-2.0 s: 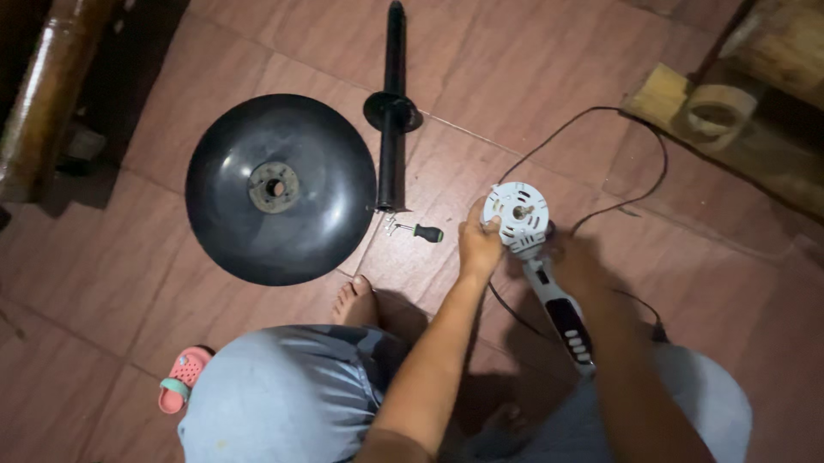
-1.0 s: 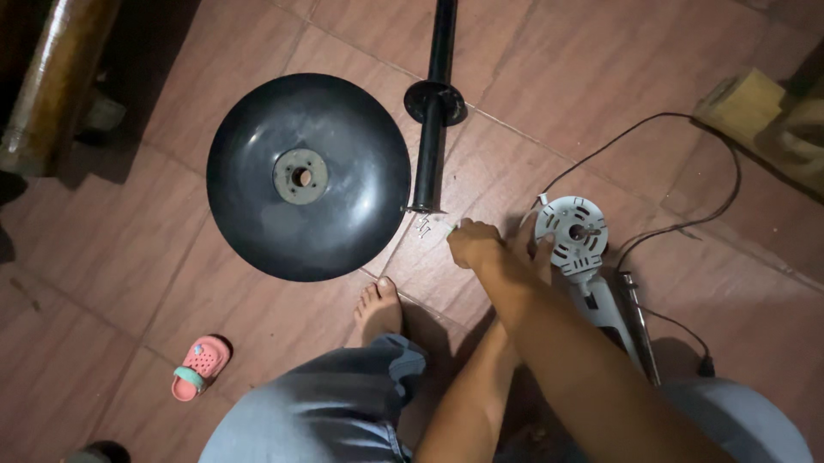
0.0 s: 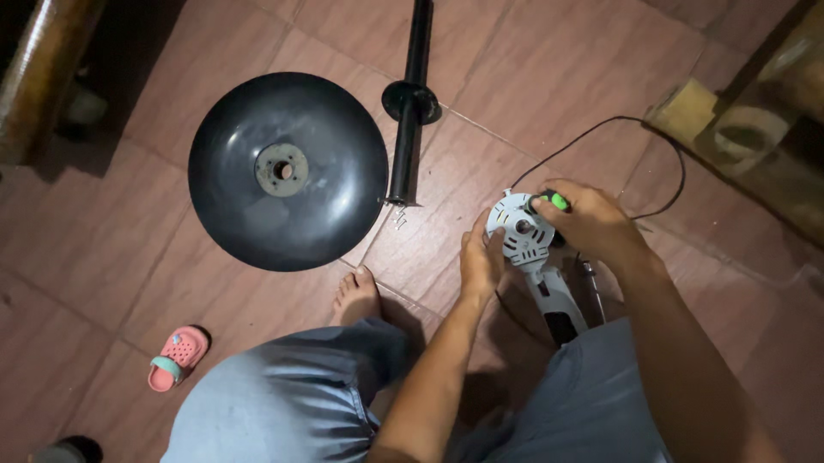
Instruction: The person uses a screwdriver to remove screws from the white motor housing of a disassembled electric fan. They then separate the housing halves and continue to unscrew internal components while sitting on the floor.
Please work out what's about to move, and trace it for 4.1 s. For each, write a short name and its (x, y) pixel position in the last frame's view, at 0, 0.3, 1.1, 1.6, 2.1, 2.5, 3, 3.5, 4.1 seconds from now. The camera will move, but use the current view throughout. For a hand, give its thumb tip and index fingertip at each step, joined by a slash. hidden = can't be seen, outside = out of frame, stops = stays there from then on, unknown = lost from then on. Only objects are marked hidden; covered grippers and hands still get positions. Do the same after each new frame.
black and green screwdriver: (551, 201) (544, 205) (530, 207) (538, 212) (549, 211) (555, 204) (557, 206) (551, 205) (543, 203)
right hand: (538, 205)/(539, 200) (529, 207)/(529, 201) (515, 206)/(541, 210) (529, 215)/(536, 200) (542, 213)/(545, 202) (547, 201)/(555, 198) (548, 201)/(557, 203) (538, 202)/(554, 206) (536, 192)/(553, 212)

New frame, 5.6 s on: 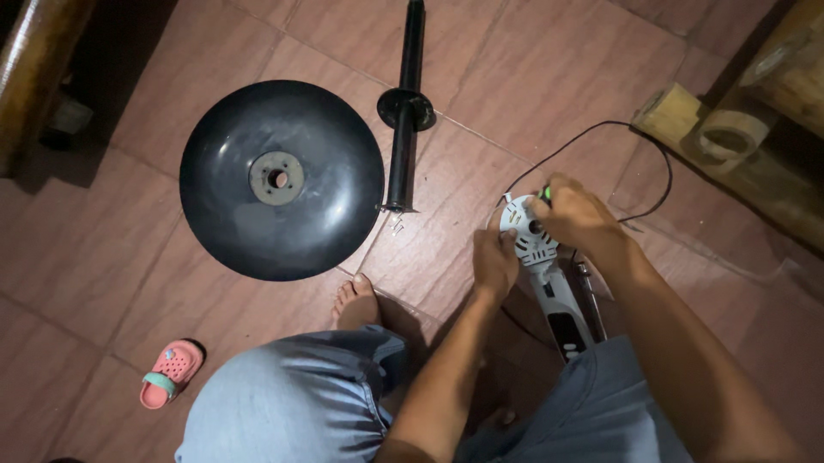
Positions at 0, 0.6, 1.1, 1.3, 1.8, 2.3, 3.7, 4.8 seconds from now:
black and green screwdriver: (545, 195) (561, 202) (556, 205) (546, 207) (536, 207) (541, 207) (540, 206) (578, 199)
right hand: (529, 199)/(550, 195) (551, 200)/(563, 196) (535, 203)/(566, 214) (530, 203)/(561, 213) (531, 221)/(544, 206) (544, 217)/(538, 202) (535, 216)/(530, 197) (574, 205)/(578, 186)

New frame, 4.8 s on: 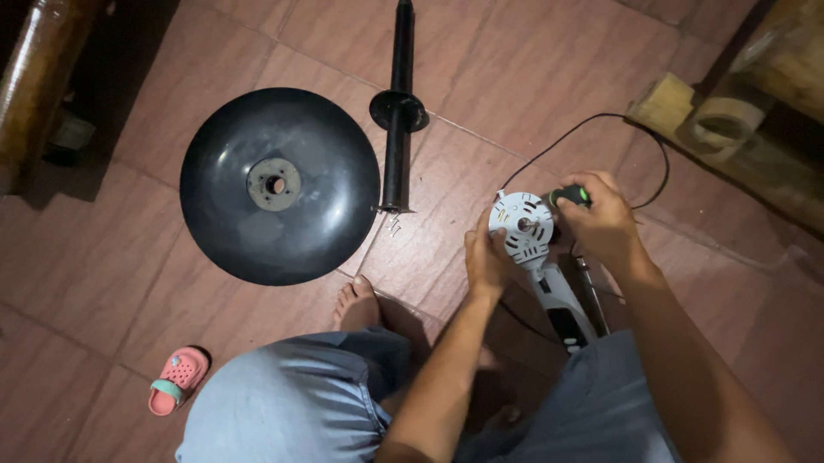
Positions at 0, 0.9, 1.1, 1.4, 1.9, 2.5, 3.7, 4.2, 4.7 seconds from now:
black and green screwdriver: (568, 195) (566, 215) (566, 214) (554, 217) (551, 217) (562, 217) (550, 221) (555, 217) (545, 219)
right hand: (564, 201)/(567, 183) (561, 222)/(563, 202) (561, 222)/(563, 204) (550, 225)/(557, 206) (549, 215)/(566, 216) (550, 214)/(560, 204) (553, 249)/(549, 220) (556, 236)/(549, 203) (549, 247)/(546, 214)

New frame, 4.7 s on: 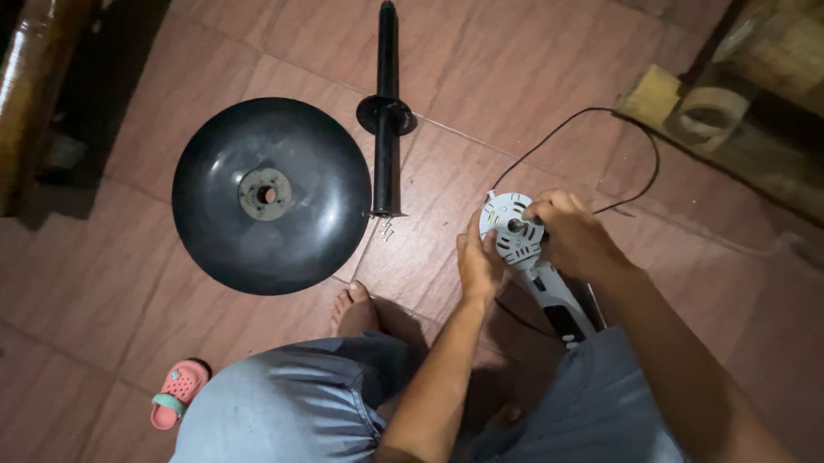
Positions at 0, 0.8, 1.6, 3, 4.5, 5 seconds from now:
black and green screwdriver: (534, 219) (553, 215) (549, 219) (562, 220) (545, 241) (540, 239)
right hand: (539, 246)/(535, 213) (556, 217)/(556, 199) (541, 227)/(539, 212) (553, 228)/(552, 212) (538, 247)/(539, 232) (530, 246)/(536, 226)

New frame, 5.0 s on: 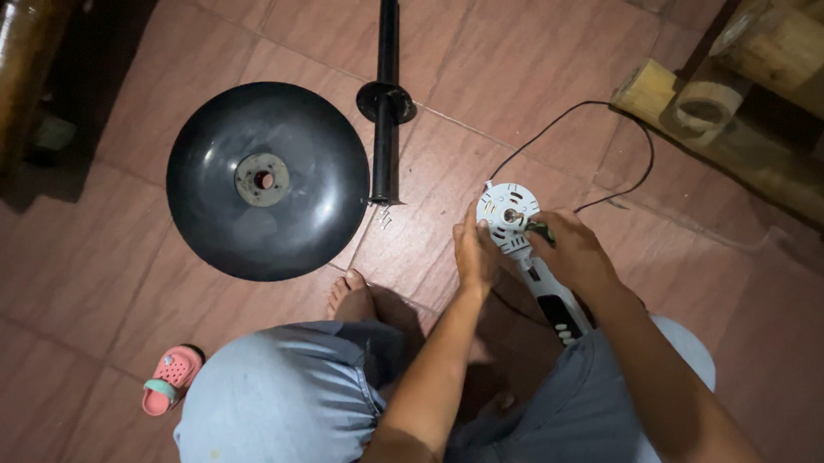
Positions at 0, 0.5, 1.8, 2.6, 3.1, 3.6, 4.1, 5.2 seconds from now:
right hand: (528, 236)/(534, 216) (514, 247)/(520, 220) (534, 229)/(556, 236) (521, 237)/(543, 223) (539, 258)/(522, 236) (528, 250)/(526, 231) (522, 252)/(525, 228) (532, 248)/(529, 231)

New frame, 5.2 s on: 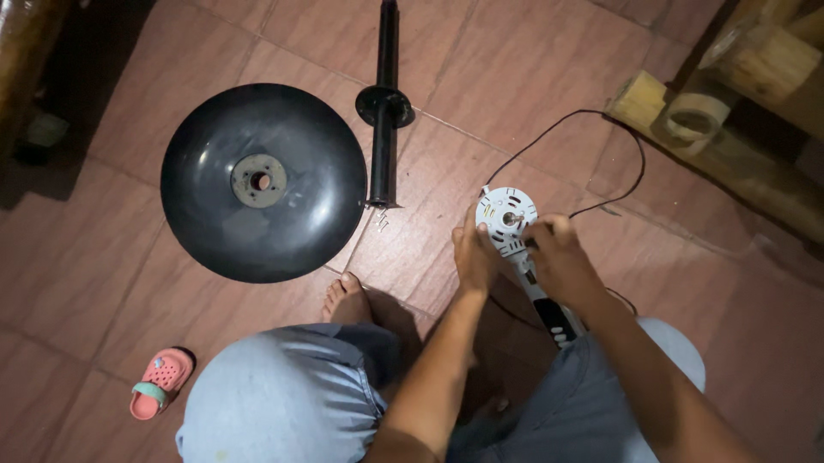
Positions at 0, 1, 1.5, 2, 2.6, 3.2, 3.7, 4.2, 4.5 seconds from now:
black and green screwdriver: (529, 240) (507, 231) (502, 225) (503, 226) (501, 226) (503, 224) (497, 226) stops
right hand: (530, 251)/(528, 235) (504, 242)/(508, 217) (501, 235)/(504, 221) (509, 239)/(504, 220) (503, 237)/(502, 222) (500, 239)/(507, 222) (491, 240)/(496, 218) (502, 241)/(499, 226) (511, 236)/(495, 229)

